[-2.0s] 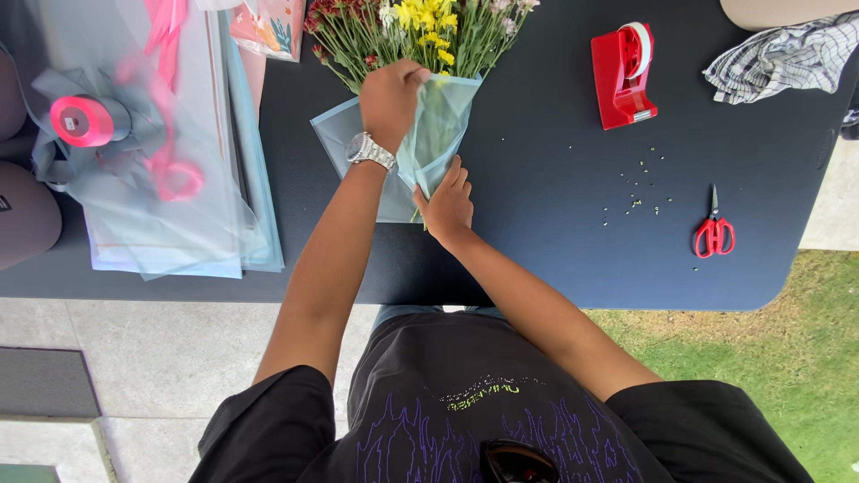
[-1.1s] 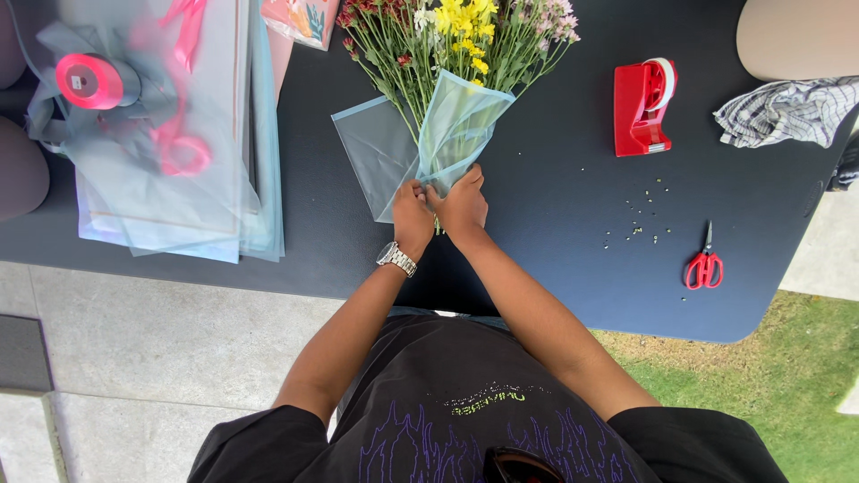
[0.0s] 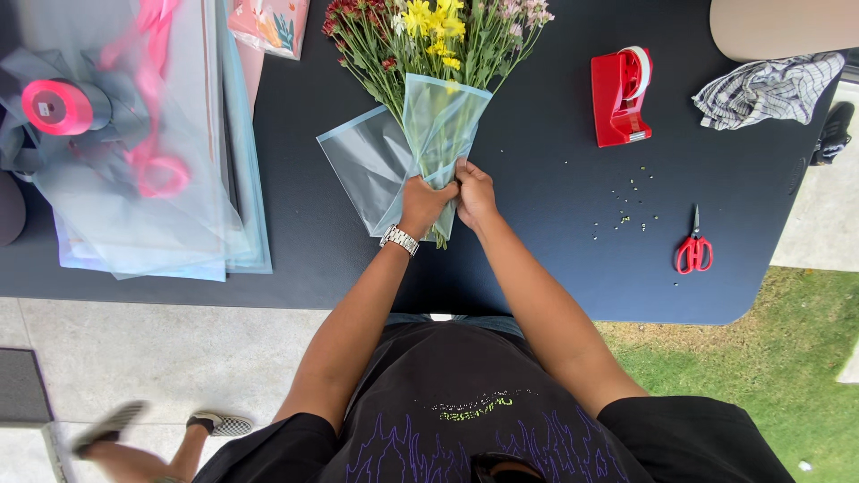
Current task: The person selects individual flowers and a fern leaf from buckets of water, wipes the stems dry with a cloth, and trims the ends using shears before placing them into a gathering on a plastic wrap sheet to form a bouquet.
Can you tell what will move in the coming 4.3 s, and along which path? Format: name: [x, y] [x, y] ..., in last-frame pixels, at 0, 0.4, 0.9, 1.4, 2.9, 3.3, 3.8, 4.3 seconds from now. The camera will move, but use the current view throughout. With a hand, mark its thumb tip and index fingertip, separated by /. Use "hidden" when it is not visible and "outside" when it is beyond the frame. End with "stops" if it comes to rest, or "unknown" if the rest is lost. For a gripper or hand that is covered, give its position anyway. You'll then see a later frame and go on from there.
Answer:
bunch of mixed flowers: [434, 74] [435, 81] [438, 92] [435, 88] [435, 83] [433, 75] stops
translucent light-blue wrap sheet: [411, 156] [400, 163] [396, 180] [390, 177] [388, 176] [419, 152] [416, 171] [405, 176]
left hand: [457, 186]/[442, 191] [447, 193]/[430, 206] [443, 200]/[434, 211] [430, 227]/[414, 194] [338, 239]/[339, 185] [404, 219]/[407, 198] [389, 223]/[402, 210] [424, 254]/[424, 246]
right hand: [458, 160]/[448, 161] [454, 174]/[453, 181] [417, 193]/[424, 184] [415, 189]/[424, 176] [412, 202]/[424, 183] [415, 189]/[426, 175] [424, 187]/[426, 176] [515, 237]/[495, 225]

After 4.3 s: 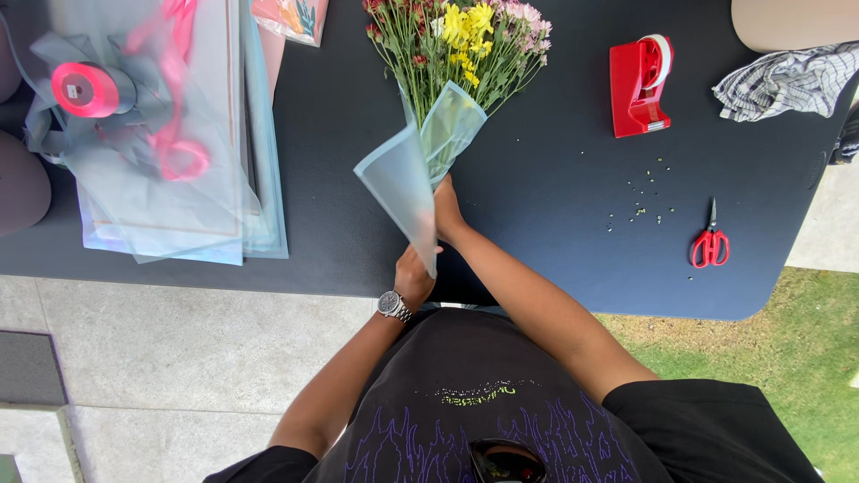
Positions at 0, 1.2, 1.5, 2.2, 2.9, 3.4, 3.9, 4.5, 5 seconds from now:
bunch of mixed flowers: [452, 72] [450, 88] [449, 84] [454, 86] [455, 85] [458, 81] [450, 81] [436, 83] [439, 92]
translucent light-blue wrap sheet: [420, 172] [440, 165] [436, 162] [441, 163] [441, 156] [448, 157] [450, 160] [446, 164] [442, 169]
left hand: [437, 249]/[437, 241] [456, 199]/[465, 167] [457, 205]/[464, 175] [449, 196]/[459, 173] [440, 187]/[398, 152] [462, 184]/[449, 165] [454, 192]/[454, 180] [460, 196]/[456, 191] [466, 198]/[462, 185]
right hand: [529, 232]/[508, 221] [468, 189]/[480, 187] [447, 153]/[460, 151] [430, 120]/[442, 100] [454, 195]/[461, 207] [463, 193]/[461, 201] [473, 195]/[474, 204] [482, 194]/[493, 195] [466, 171]/[461, 160]

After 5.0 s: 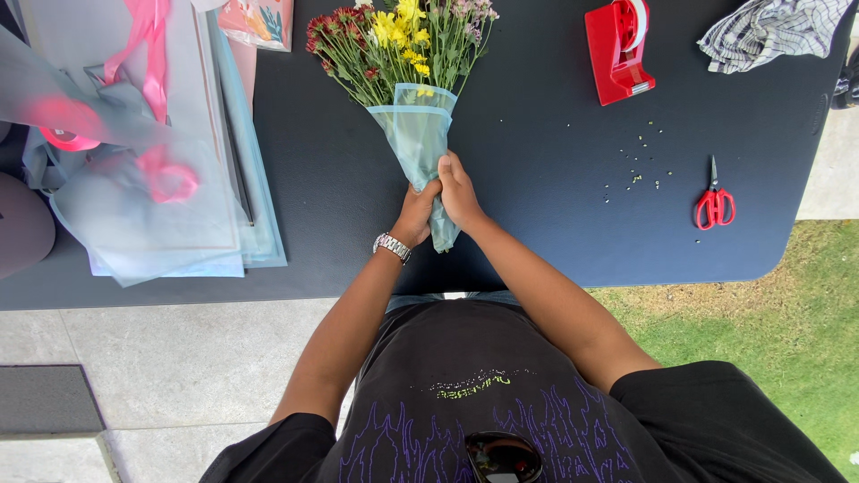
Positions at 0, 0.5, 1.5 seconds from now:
bunch of mixed flowers: [408, 75] [406, 78] [408, 93]
translucent light-blue wrap sheet: [421, 154] [419, 156] [420, 172]
left hand: [449, 181]/[445, 169] [423, 169]/[405, 168] [433, 151]/[424, 147]
right hand: [445, 154]/[440, 143] [439, 153]/[426, 154] [411, 189]/[418, 174]

